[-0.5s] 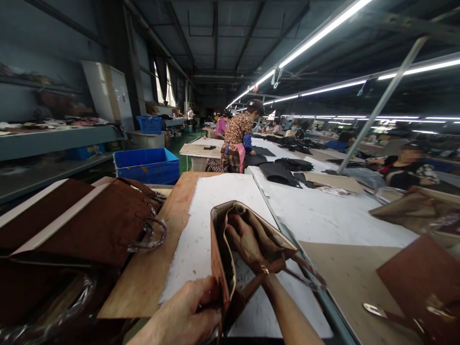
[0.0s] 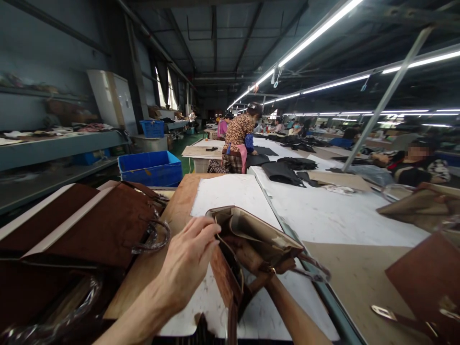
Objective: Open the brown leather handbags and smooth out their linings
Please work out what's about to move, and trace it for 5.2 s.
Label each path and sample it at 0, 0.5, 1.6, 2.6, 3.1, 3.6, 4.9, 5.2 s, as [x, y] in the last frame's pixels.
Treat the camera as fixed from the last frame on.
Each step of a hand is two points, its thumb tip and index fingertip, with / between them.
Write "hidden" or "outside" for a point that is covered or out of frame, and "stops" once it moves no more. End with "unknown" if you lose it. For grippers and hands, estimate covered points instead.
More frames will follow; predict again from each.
left hand: [216, 239]/[221, 236] [232, 218]/[228, 219] [252, 214]/[253, 218] [251, 216]/[252, 222] [249, 215]/[250, 216] [247, 214]/[248, 214] [247, 218]/[252, 218] [247, 218]/[252, 218]

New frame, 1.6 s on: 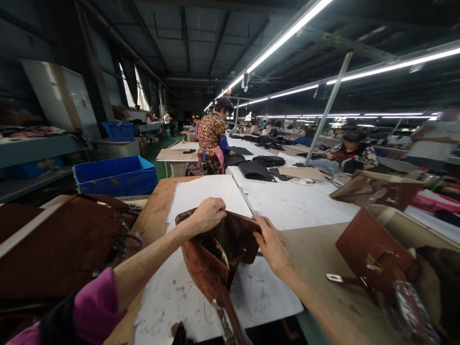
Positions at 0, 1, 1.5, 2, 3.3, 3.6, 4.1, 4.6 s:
right hand: [258, 232]/[252, 217] [257, 220]/[253, 216] [257, 218]/[254, 221] [257, 219]/[255, 223] [249, 217]/[249, 220] [234, 215]/[235, 220] [234, 217]/[236, 221] [260, 227]/[264, 238]

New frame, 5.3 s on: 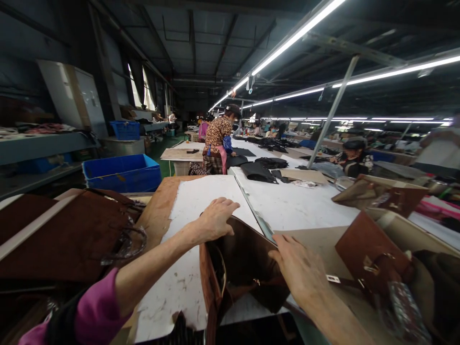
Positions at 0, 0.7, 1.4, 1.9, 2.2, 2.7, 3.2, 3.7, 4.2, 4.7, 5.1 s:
brown leather handbag: [241, 268] [236, 264] [239, 263] [241, 263] [241, 262] [242, 261] [242, 260] [241, 260] [242, 260] [239, 261] [251, 251]
left hand: [232, 230]/[240, 208] [201, 221]/[219, 217] [217, 214]/[218, 218] [216, 219]/[219, 222] [217, 214]/[221, 216] [217, 212]/[221, 214] [218, 212]/[226, 210] [225, 212]/[229, 214] [227, 210]/[228, 215] [222, 205]/[225, 204] [219, 232]/[214, 214]
right hand: [275, 251]/[274, 249] [251, 227]/[254, 231] [252, 226]/[256, 228] [252, 226]/[255, 227] [252, 226]/[256, 227] [252, 226]/[256, 228] [240, 216]/[238, 216] [238, 212]/[238, 216] [237, 211]/[237, 216] [232, 215]/[233, 216] [269, 215]/[273, 223]

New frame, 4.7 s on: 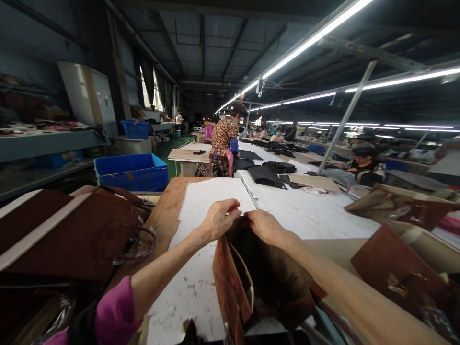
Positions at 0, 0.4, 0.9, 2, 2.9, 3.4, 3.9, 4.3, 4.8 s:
brown leather handbag: [257, 272] [266, 261] [269, 262] [273, 260] [276, 259] [278, 256] [277, 256] [276, 258] [266, 262]
left hand: [239, 211]/[241, 210] [236, 239]/[230, 219] [230, 236]/[237, 235] [238, 227]/[241, 232] [243, 228]/[253, 225] [261, 230]/[267, 216] [276, 224]/[276, 217] [276, 220]/[275, 220] [260, 217]/[260, 218]
right hand: [248, 222]/[247, 223] [285, 224]/[290, 232] [306, 234]/[312, 242] [305, 234]/[308, 243] [309, 238]/[306, 247] [312, 239]/[307, 245] [312, 239]/[309, 246] [310, 236]/[311, 245] [290, 229]/[289, 229]

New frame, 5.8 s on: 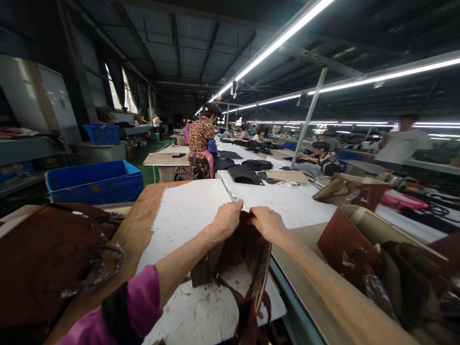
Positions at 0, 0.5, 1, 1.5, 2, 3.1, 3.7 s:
brown leather handbag: [236, 262] [236, 260] [235, 260] [234, 261] [233, 263] [235, 268] [232, 270]
left hand: [236, 213]/[241, 210] [241, 214]/[244, 214] [242, 215]/[244, 214] [223, 221]/[224, 220] [222, 221]/[221, 226] [231, 222]/[230, 225] [197, 235]/[203, 239]
right hand: [251, 221]/[253, 221] [250, 218]/[252, 220] [248, 215]/[245, 218] [247, 218]/[239, 215] [245, 219]/[249, 224] [243, 219]/[243, 222] [241, 220]/[243, 225]

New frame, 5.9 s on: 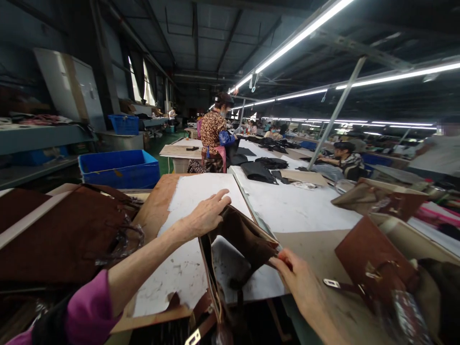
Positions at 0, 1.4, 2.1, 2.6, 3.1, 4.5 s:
brown leather handbag: [234, 261] [251, 263] [251, 266] [252, 266] [252, 267] [243, 267]
left hand: [218, 217]/[230, 205] [234, 222]/[248, 209] [252, 220]/[252, 225] [248, 216]/[249, 218] [248, 214]/[248, 218] [245, 217]/[249, 219]

